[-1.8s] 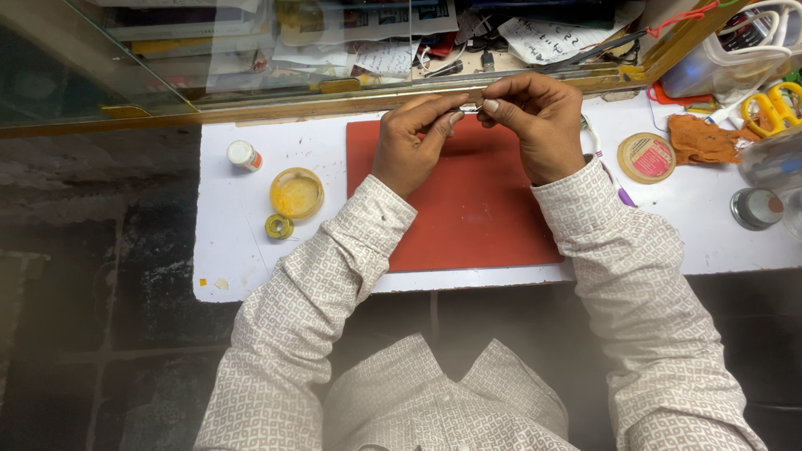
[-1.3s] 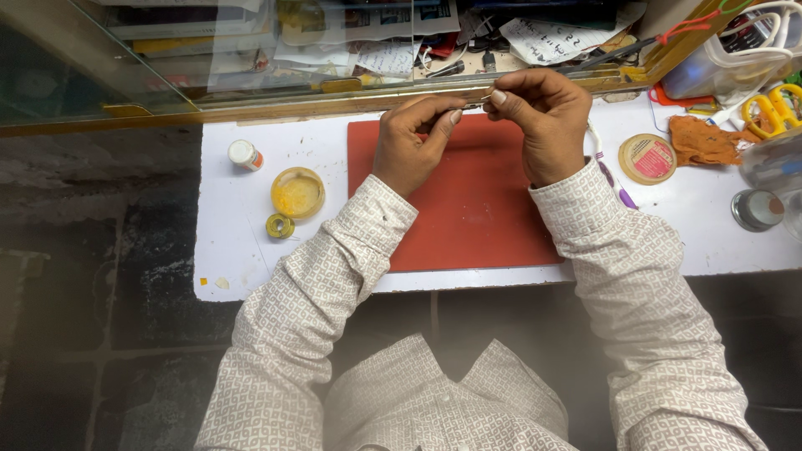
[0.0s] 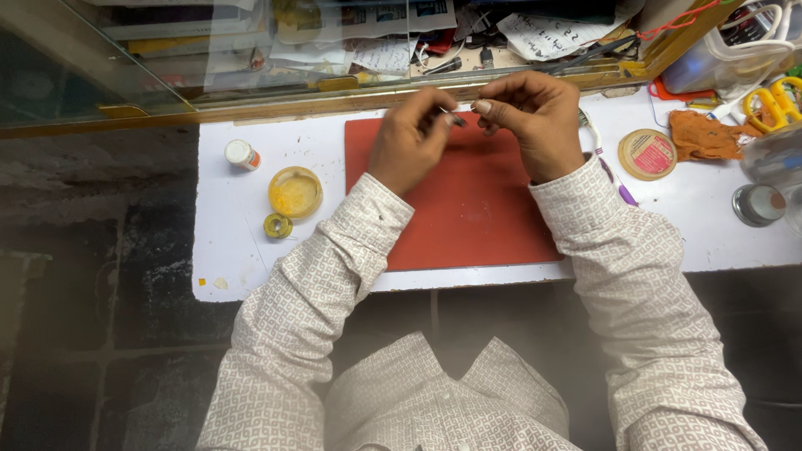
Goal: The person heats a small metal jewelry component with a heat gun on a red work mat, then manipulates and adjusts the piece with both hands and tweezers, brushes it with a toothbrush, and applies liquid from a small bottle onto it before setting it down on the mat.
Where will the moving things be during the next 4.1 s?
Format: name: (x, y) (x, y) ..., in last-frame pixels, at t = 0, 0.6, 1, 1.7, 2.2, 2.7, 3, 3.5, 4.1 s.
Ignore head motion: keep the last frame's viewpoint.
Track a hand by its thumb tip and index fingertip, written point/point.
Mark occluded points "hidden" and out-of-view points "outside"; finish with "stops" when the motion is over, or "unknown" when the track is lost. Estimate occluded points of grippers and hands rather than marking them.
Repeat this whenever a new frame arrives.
small metallic circuit piece: (452, 118) (430, 107) (425, 103) (420, 102) (432, 113) (431, 112) (437, 110) (464, 125) (469, 128)
black cable with thin wire ends: (594, 53) (558, 85) (550, 71) (554, 83) (569, 82) (573, 86) (575, 86) (592, 84) (592, 83)
left hand: (447, 116)/(452, 109) (428, 101)/(424, 89) (421, 99)/(418, 85) (419, 100)/(419, 90) (430, 108)/(438, 104) (428, 107)/(437, 105) (433, 106)/(438, 100) (459, 128)/(462, 121) (466, 133)/(465, 128)
right hand: (482, 104)/(484, 94) (463, 152)/(460, 148) (461, 136)/(464, 130) (484, 149)/(473, 147) (493, 150)/(484, 141) (506, 157)/(485, 146) (507, 154)/(494, 148) (504, 124)/(510, 118) (500, 131)/(496, 116)

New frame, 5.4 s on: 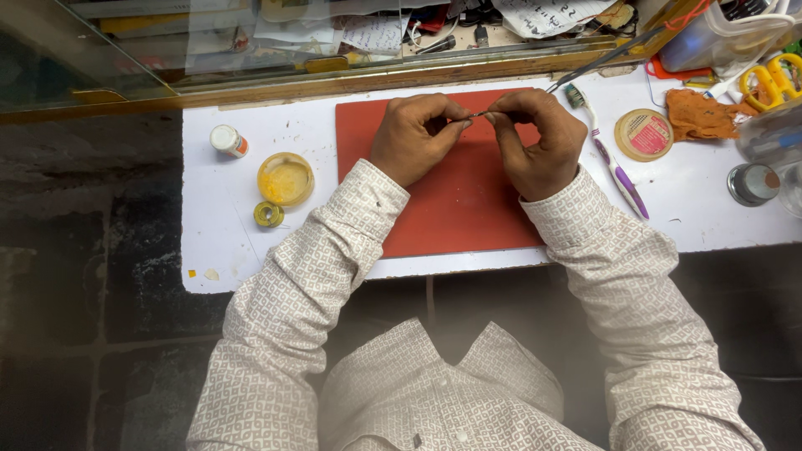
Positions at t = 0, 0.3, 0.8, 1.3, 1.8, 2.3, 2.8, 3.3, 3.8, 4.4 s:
right hand: (494, 112)/(504, 104) (493, 115)/(511, 112) (487, 113)/(488, 101) (496, 111)/(500, 102) (499, 108)/(501, 99) (497, 109)/(497, 102) stops

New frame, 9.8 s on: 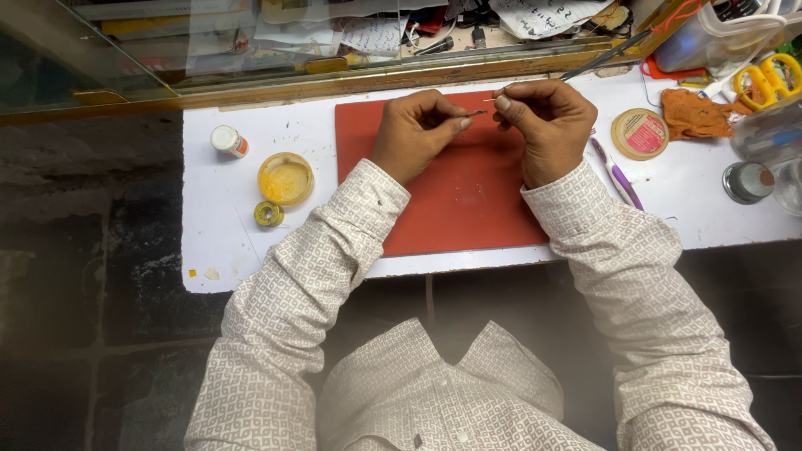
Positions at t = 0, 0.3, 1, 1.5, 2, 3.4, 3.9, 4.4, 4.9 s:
small metallic circuit piece: (472, 114) (444, 89) (444, 89) (442, 89) (443, 90) (465, 103) stops
black cable with thin wire ends: (597, 60) (593, 69) (580, 71) (578, 78) (579, 79) (591, 48) (583, 54) (574, 61) (581, 56)
left hand: (465, 119)/(460, 120) (441, 96)/(435, 100) (439, 97)/(434, 101) (438, 97)/(433, 101) (439, 97)/(434, 101) (458, 110)/(456, 105) stops
right hand: (503, 98)/(513, 90) (490, 115)/(494, 110) (479, 126)/(483, 122) (484, 132)/(484, 126) (499, 139)/(480, 127) (499, 103)/(490, 91) (495, 107)/(493, 86) (484, 114)/(491, 94) (485, 109)/(486, 100)

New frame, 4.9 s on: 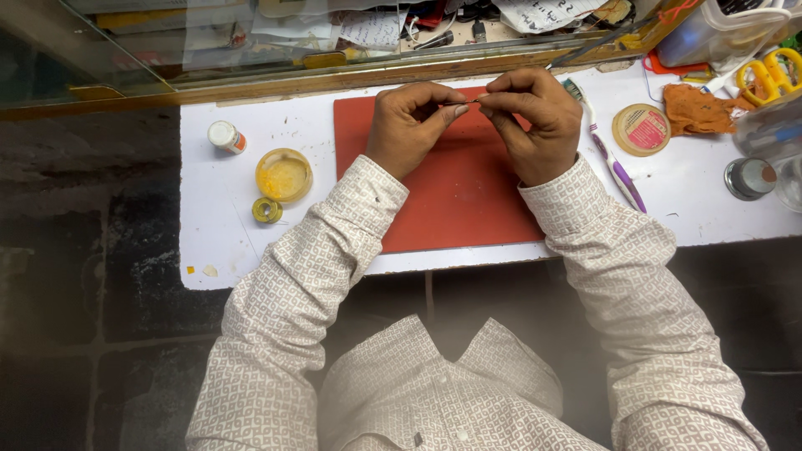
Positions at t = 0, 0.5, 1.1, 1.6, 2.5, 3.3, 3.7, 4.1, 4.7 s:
small metallic circuit piece: (465, 104) (470, 110) (472, 112) (475, 117) (468, 104) stops
black cable with thin wire ends: (583, 49) (594, 55) (600, 41) (583, 46) (601, 52) stops
left hand: (461, 108)/(461, 102) (466, 116)/(463, 110) (465, 120)/(466, 111) (467, 125)/(470, 117) (462, 110)/(462, 106) stops
right hand: (485, 104)/(485, 94) (495, 99)/(495, 85) (502, 103)/(506, 85) (488, 114)/(489, 108) (506, 103)/(508, 104) (499, 105)/(500, 104) (498, 108)/(500, 109) (486, 108)/(488, 102) (497, 107)/(494, 101)

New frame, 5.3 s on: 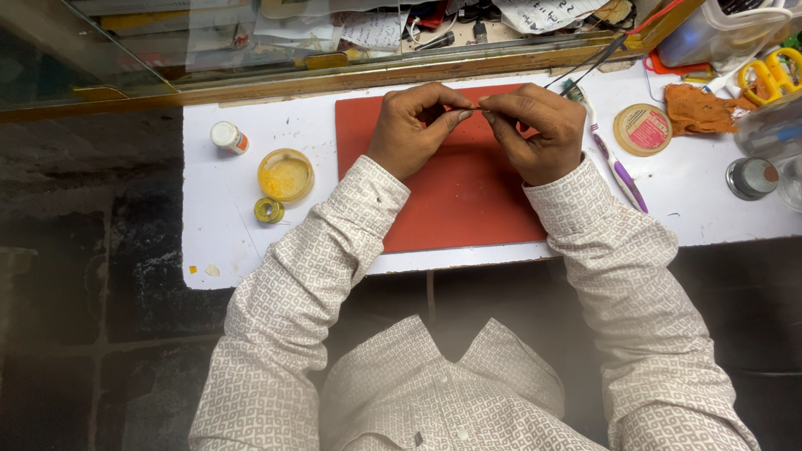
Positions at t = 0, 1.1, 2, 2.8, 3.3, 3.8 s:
right hand: (487, 110)/(485, 98) (495, 105)/(494, 102) (498, 101)/(496, 99) (497, 102)/(494, 100) (495, 103)/(491, 100) (502, 102)/(500, 99)

